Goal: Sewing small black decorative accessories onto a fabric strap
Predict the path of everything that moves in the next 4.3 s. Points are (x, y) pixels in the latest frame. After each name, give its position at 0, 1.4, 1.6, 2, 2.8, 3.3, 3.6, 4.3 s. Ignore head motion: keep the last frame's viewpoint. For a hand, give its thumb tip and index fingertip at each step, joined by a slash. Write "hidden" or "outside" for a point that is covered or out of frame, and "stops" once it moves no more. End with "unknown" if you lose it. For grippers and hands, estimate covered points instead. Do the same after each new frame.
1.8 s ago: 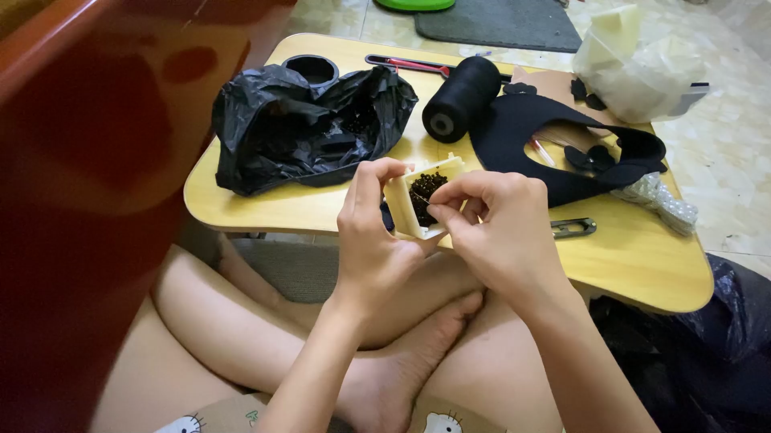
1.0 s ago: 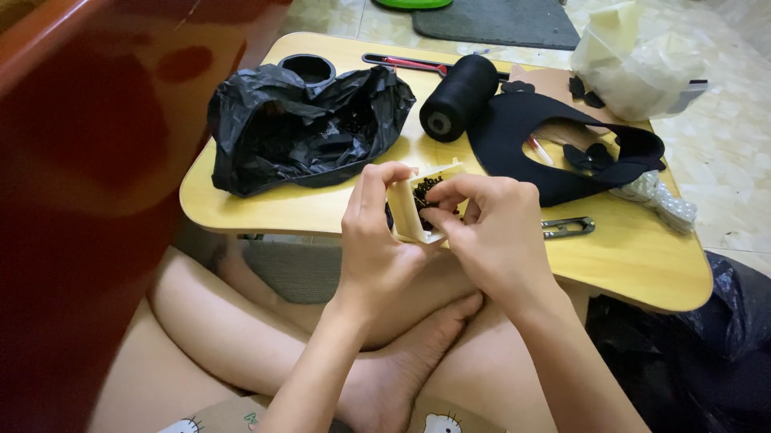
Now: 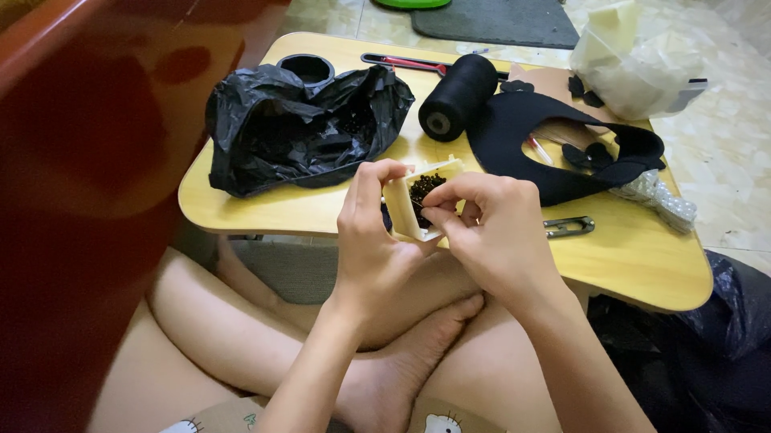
small cream box of black beads: (423, 200) (474, 154) stops
black fabric bow with pearl: (385, 216) (385, 216) (385, 216) (385, 216) (385, 216) (357, 216) (290, 232) (313, 250)
threaded sewing needle: (422, 207) (532, 137) (527, 141) (475, 172) (450, 199) (568, 152) (569, 155) hidden
left hand: (441, 223)/(408, 174) (484, 179)/(448, 132) (488, 182)/(448, 130) (477, 179)/(471, 168) (451, 217)/(454, 215) (321, 213)/(327, 217) (272, 209)/(268, 220) (343, 211)/(344, 220)
right hand: (438, 218)/(426, 210) (542, 159)/(534, 146) (535, 165)/(530, 154) (473, 187)/(476, 174) (450, 191)/(448, 195) (576, 158)/(571, 174) (582, 161)/(583, 176) (390, 217)/(389, 175)

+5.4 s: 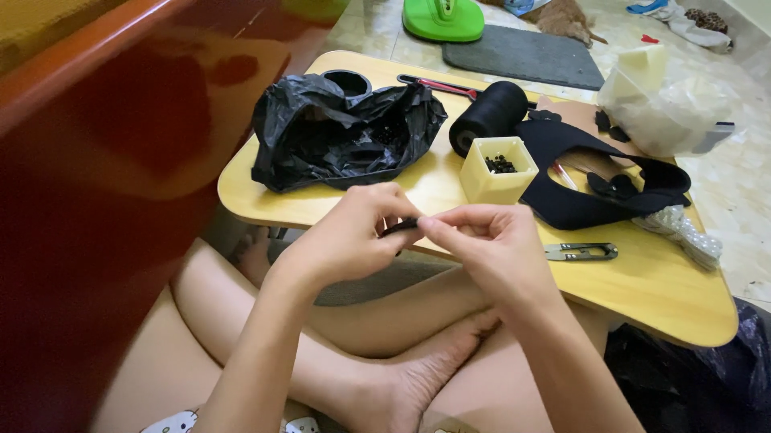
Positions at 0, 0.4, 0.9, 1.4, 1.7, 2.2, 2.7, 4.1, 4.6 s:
black fabric bow with pearl: (401, 229) (414, 250) (421, 253) (425, 250) (421, 258) (430, 252) (426, 252) (262, 218) (399, 219)
threaded sewing needle: (418, 221) (434, 214) (440, 211) (438, 210) (433, 226) (443, 215) (442, 210) (637, 161) (478, 174)
left hand: (414, 238)/(421, 243) (417, 229)/(429, 222) (427, 229)/(435, 214) (419, 215)/(430, 216) (408, 217)/(409, 214) (443, 243)/(439, 215) (431, 222)/(441, 211) (241, 186)/(239, 178) (398, 192)/(403, 181)
right hand: (425, 230)/(423, 228) (444, 225)/(438, 216) (447, 220)/(443, 210) (451, 221)/(446, 216) (445, 235)/(437, 231) (453, 225)/(448, 220) (452, 221)/(449, 215) (656, 160)/(643, 177) (482, 181)/(476, 184)

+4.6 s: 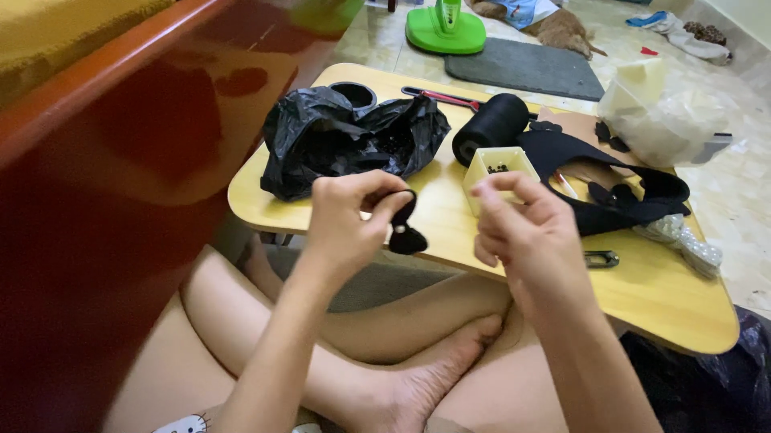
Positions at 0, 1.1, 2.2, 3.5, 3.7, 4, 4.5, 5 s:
black fabric bow with pearl: (402, 226) (432, 235) (447, 234) (360, 264) (386, 279) (396, 278) (420, 239) (418, 227)
threaded sewing needle: (479, 183) (440, 203) (461, 190) (463, 209) (420, 252) (429, 251) (459, 218) (459, 214)
left hand: (402, 200)/(407, 189) (428, 198)/(435, 195) (454, 202)/(467, 204) (369, 240)/(378, 232) (405, 255)/(414, 253) (416, 249)/(419, 245) (444, 228)/(441, 221) (445, 215)/(439, 217)
right hand: (484, 189)/(477, 193) (453, 214)/(440, 204) (462, 184)/(459, 188) (487, 211)/(467, 214) (430, 255)/(422, 255) (432, 261)/(430, 261) (460, 218)/(462, 222) (459, 214)/(462, 217)

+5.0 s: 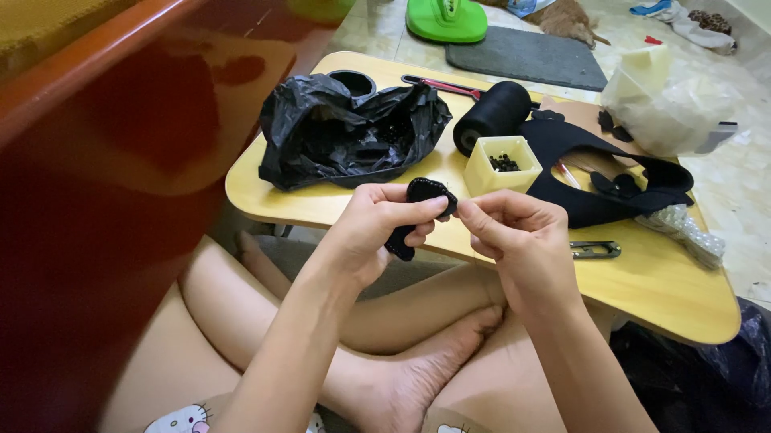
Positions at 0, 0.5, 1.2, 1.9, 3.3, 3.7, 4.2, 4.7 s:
black fabric bow with pearl: (416, 218) (420, 223) (422, 227) (423, 227) (413, 209) (227, 196) (274, 210) (367, 220)
threaded sewing needle: (457, 204) (485, 189) (464, 209) (463, 209) hidden hidden (644, 173) (569, 193)
left hand: (442, 205)/(437, 207) (445, 215)/(443, 213) (447, 222)/(447, 220) (449, 222)/(448, 221) (429, 227)/(425, 227) (233, 213)/(225, 207) (271, 211)/(289, 196) (373, 210)/(388, 214)
right hand: (457, 204)/(460, 207) (493, 186)/(483, 184) (466, 200)/(467, 206) (464, 202)/(467, 208) (445, 204)/(454, 192) (616, 162)/(606, 162) (652, 176)/(645, 181) (541, 182)/(532, 179)

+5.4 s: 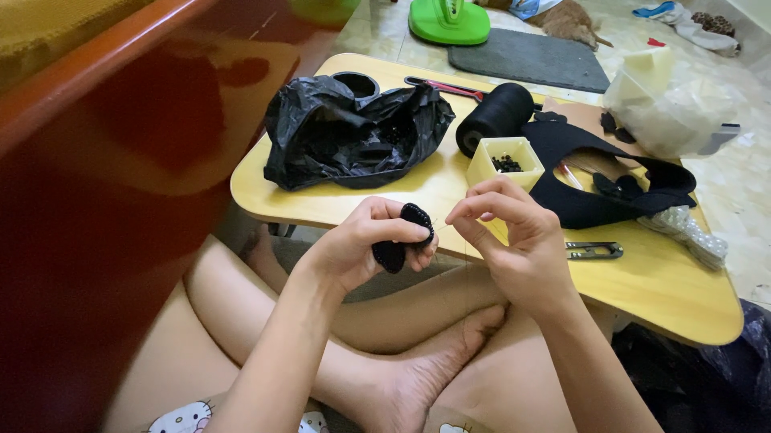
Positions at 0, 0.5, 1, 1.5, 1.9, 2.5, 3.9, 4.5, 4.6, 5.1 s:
black fabric bow with pearl: (402, 238) (403, 241) (401, 242) (403, 247) (398, 237) (386, 205) (282, 171) (263, 186) (267, 184) (430, 213)
threaded sewing needle: (443, 224) (444, 226) (443, 230) (441, 239) (421, 241) hidden (609, 174) (629, 184) (624, 183) (460, 188)
left hand: (422, 231)/(428, 239) (423, 235)/(430, 242) (421, 237)/(428, 244) (423, 243)/(429, 253) (420, 224)/(429, 234) (405, 195)/(405, 197) (298, 167)/(299, 173) (265, 160)/(268, 153) (267, 156)/(267, 149) (450, 189)/(444, 179)
right hand: (448, 220)/(450, 221) (449, 223)/(451, 227) (449, 224)/(448, 229) (449, 231)/(447, 234) (432, 243)/(432, 217) (519, 180)/(508, 189) (617, 175)/(602, 183) (637, 183)/(621, 189) (633, 184)/(619, 190) (462, 191)/(458, 187)

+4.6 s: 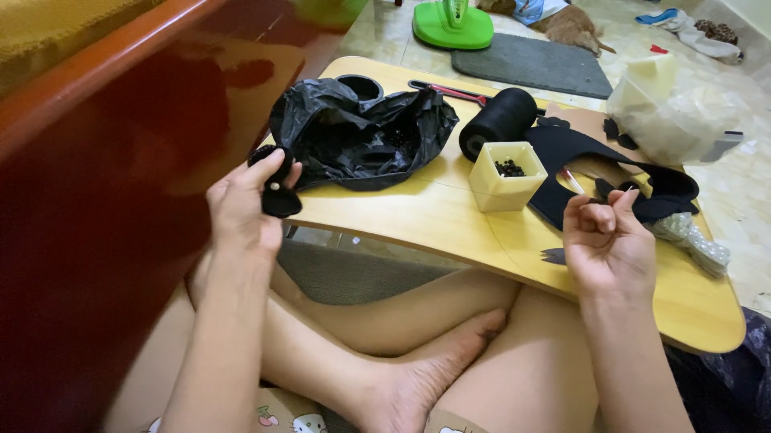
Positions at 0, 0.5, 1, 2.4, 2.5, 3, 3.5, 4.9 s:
small cream box of black beads: (507, 176) (507, 176) (507, 176) (507, 176) (507, 176) (507, 167) (466, 174) (439, 233)
black fabric bow with pearl: (275, 185) (436, 216) (452, 233) (406, 217) (407, 213) (390, 209) hidden hidden
threaded sewing needle: (629, 189) (466, 191) (471, 198) (518, 196) (545, 182) (547, 189) (518, 194) (433, 221)
left hand: (275, 158)/(275, 151) (457, 192)/(450, 183) (466, 201)/(466, 190) (418, 187)/(417, 190) (416, 177)/(414, 170) (505, 210)/(474, 153) (444, 214)/(439, 151) (427, 257)/(424, 193)
right hand: (638, 190)/(624, 196) (468, 195)/(465, 191) (471, 203)/(467, 205) (516, 203)/(528, 189) (547, 184)/(544, 181) (551, 191)/(539, 190) (524, 204)/(524, 199) (449, 236)/(443, 226)

